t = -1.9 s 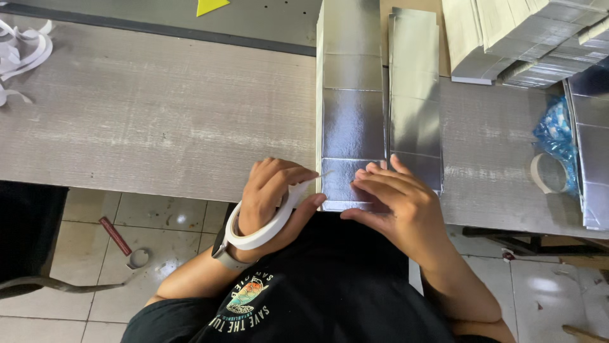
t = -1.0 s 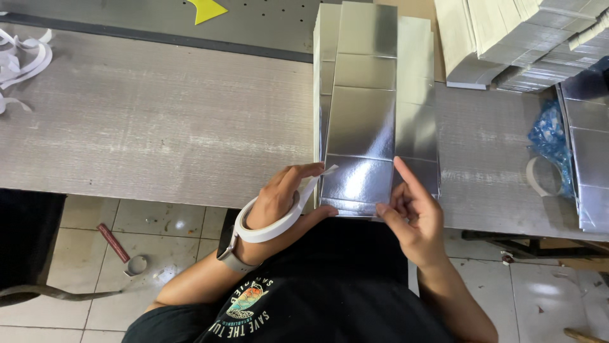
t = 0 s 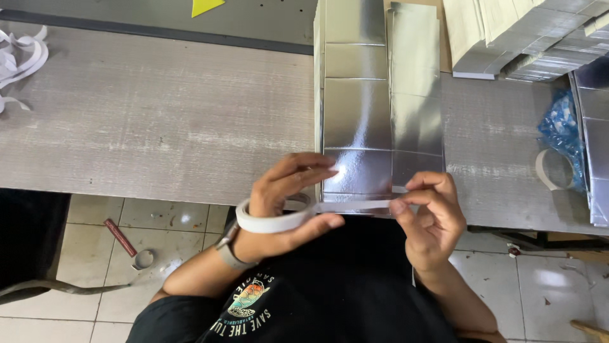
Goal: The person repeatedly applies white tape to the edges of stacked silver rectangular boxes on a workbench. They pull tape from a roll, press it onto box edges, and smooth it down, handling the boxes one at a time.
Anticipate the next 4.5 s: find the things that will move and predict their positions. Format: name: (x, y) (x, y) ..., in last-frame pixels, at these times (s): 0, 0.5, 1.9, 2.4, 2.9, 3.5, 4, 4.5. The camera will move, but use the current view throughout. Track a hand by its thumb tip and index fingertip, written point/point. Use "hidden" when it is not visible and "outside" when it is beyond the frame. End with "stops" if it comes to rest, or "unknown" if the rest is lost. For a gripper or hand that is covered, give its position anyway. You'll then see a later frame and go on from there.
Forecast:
white tape roll: (275, 214) (265, 212) (273, 218) (276, 219) (268, 214) (221, 248) (261, 230) (256, 227)
flat silver box blank: (357, 97) (357, 96) (352, 97) (351, 97) (349, 96) (346, 94) (355, 97) (422, 105)
left hand: (342, 224)/(336, 175) (326, 194)/(321, 197) (329, 197)/(322, 202) (331, 193)/(321, 201) (320, 196)/(310, 201) (293, 205)/(281, 213) (329, 204)/(318, 205) (321, 200)/(310, 204)
right hand: (394, 201)/(397, 209) (376, 189)/(396, 207) (382, 187)/(398, 204) (371, 189)/(383, 160) (333, 192)/(317, 148) (339, 183)/(339, 141) (389, 178)/(411, 139) (443, 173)/(456, 157)

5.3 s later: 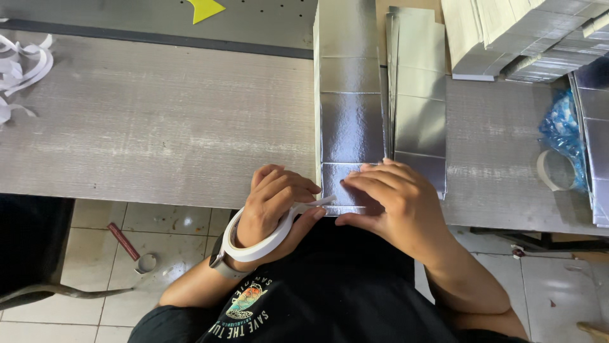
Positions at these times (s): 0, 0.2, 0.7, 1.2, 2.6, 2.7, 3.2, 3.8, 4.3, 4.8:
white tape roll: (259, 234) (259, 233) (271, 222) (271, 222) (289, 233) (289, 233) (287, 228) (281, 224) (279, 220) (274, 220)
flat silver box blank: (351, 107) (352, 106) (390, 95) (362, 105) (359, 96) stops
left hand: (324, 206)/(310, 204) (323, 204)/(311, 200) (339, 207)/(324, 184) (340, 209)/(327, 183) (366, 237)/(353, 211) (366, 238)/(355, 209) (358, 250)/(354, 211) (345, 235)/(344, 209) (341, 211)/(340, 202) (338, 199)/(338, 196)
right hand: (335, 223)/(346, 182) (350, 211)/(353, 188) (401, 193)/(419, 150) (380, 200)/(395, 148) (369, 212)/(373, 203) (368, 212)/(375, 206) (378, 217)/(382, 222) (405, 218)/(400, 218) (399, 199)/(399, 206) (399, 189)/(402, 204)

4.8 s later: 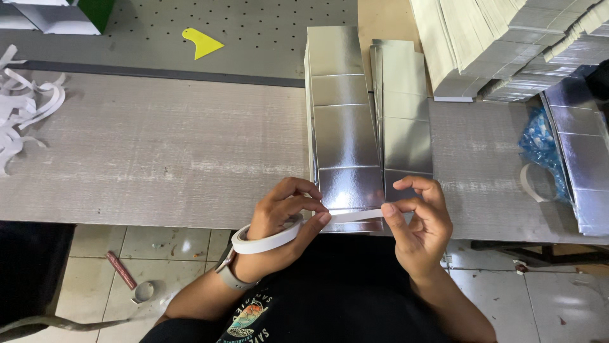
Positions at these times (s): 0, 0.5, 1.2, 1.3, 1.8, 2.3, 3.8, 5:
white tape roll: (268, 236) (266, 238) (270, 236) (272, 235) (274, 233) (275, 232) (278, 237) (251, 263)
left hand: (327, 214)/(327, 211) (326, 213)/(325, 214) (329, 210)/(327, 211) (329, 210)/(324, 212) (328, 212)/(322, 215) (327, 211)/(323, 213) (332, 215)/(322, 218) (309, 223)/(304, 229)
right hand: (385, 203)/(389, 217) (378, 203)/(388, 219) (372, 199)/(383, 214) (372, 201)/(381, 217) (372, 203)/(381, 216) (369, 203)/(378, 215) (347, 212)/(322, 172) (325, 207)/(311, 170)

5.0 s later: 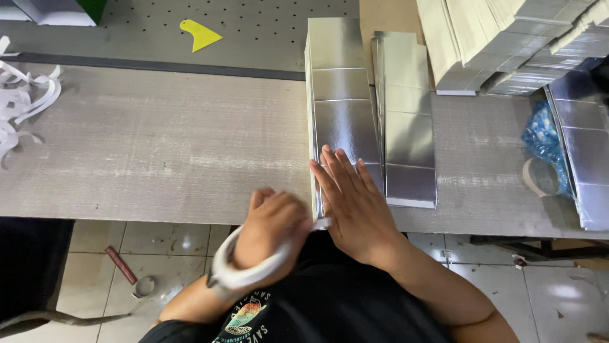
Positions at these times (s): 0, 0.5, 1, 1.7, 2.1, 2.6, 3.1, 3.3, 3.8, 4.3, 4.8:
white tape roll: (251, 258) (259, 255) (264, 249) (266, 245) (259, 248) (261, 235) (265, 232) (265, 233) (266, 233) (263, 236) (286, 243)
flat silver box blank: (344, 114) (344, 115) (400, 112) (402, 127) stops
flat silver box blank: hidden hidden (342, 126) (342, 126) (344, 126) (345, 123) (399, 108) (384, 105) (400, 108) (341, 116) (343, 115)
left hand: (311, 218)/(305, 224) (336, 242)/(317, 231) (335, 237)/(320, 226) (330, 227)/(325, 218) (329, 230)/(320, 217) (321, 208)/(303, 194) (329, 216)/(311, 196) (330, 217)/(312, 197) (329, 214)/(305, 189) (327, 220)/(311, 194) (361, 247)/(349, 218)
right hand: (326, 202)/(312, 164) (362, 197)/(395, 144) (430, 182)/(440, 168) (386, 200)/(394, 182) (338, 229)/(342, 207) (366, 221)/(372, 195) (403, 212)/(448, 171) (394, 210)/(438, 168) (374, 208)/(366, 206) (354, 216)/(340, 207) (367, 221)/(370, 218)

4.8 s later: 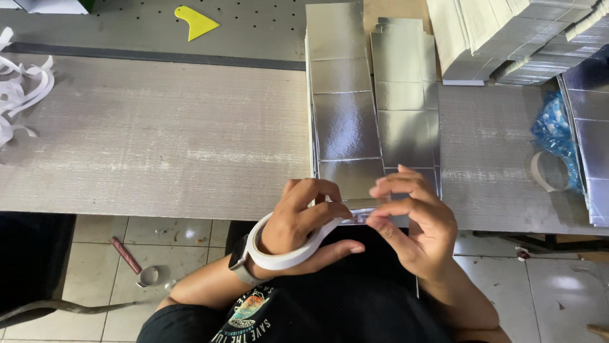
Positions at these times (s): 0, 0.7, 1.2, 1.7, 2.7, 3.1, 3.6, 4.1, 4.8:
white tape roll: (285, 242) (268, 219) (267, 221) (266, 221) (269, 224) (259, 250) (247, 260) (249, 241) (245, 242)
flat silver box blank: (344, 108) (346, 108) (345, 110) (342, 110) (339, 110) (338, 111) (342, 109) (410, 118) (401, 119)
left hand: (363, 247)/(350, 216) (323, 203)/(322, 202) (321, 205)/(323, 205) (321, 207)/(322, 205) (321, 212)/(325, 205) (317, 207)/(307, 214) (322, 239)/(311, 228) (317, 216)/(309, 208) (307, 208)/(299, 196)
right hand: (369, 219)/(372, 215) (379, 192)/(388, 202) (378, 193)/(385, 202) (375, 195)/(384, 203) (328, 200)/(317, 160) (325, 200)/(318, 161) (368, 186)/(400, 137) (421, 188)/(437, 177) (341, 222)/(347, 201)

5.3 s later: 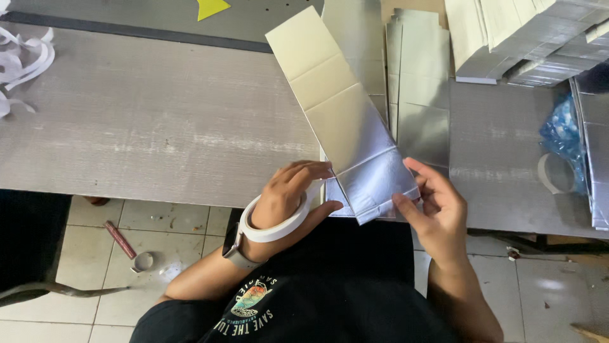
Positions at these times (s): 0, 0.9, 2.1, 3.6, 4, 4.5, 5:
white tape roll: (273, 218) (271, 221) (291, 218) (288, 211) (290, 216) (278, 204) (269, 235)
flat silver box blank: (342, 116) (355, 138) (368, 106) stops
left hand: (342, 203)/(330, 174) (332, 204)/(304, 171) (358, 238)/(357, 172) (343, 196)/(338, 198) (346, 198)/(338, 200) (337, 209)/(338, 195) (331, 200)/(312, 211)
right hand: (395, 195)/(408, 162) (376, 244)/(384, 257) (397, 201)/(395, 208) (389, 192)/(396, 204) (399, 192)/(423, 172) (343, 194)/(335, 151) (340, 190)/(330, 152)

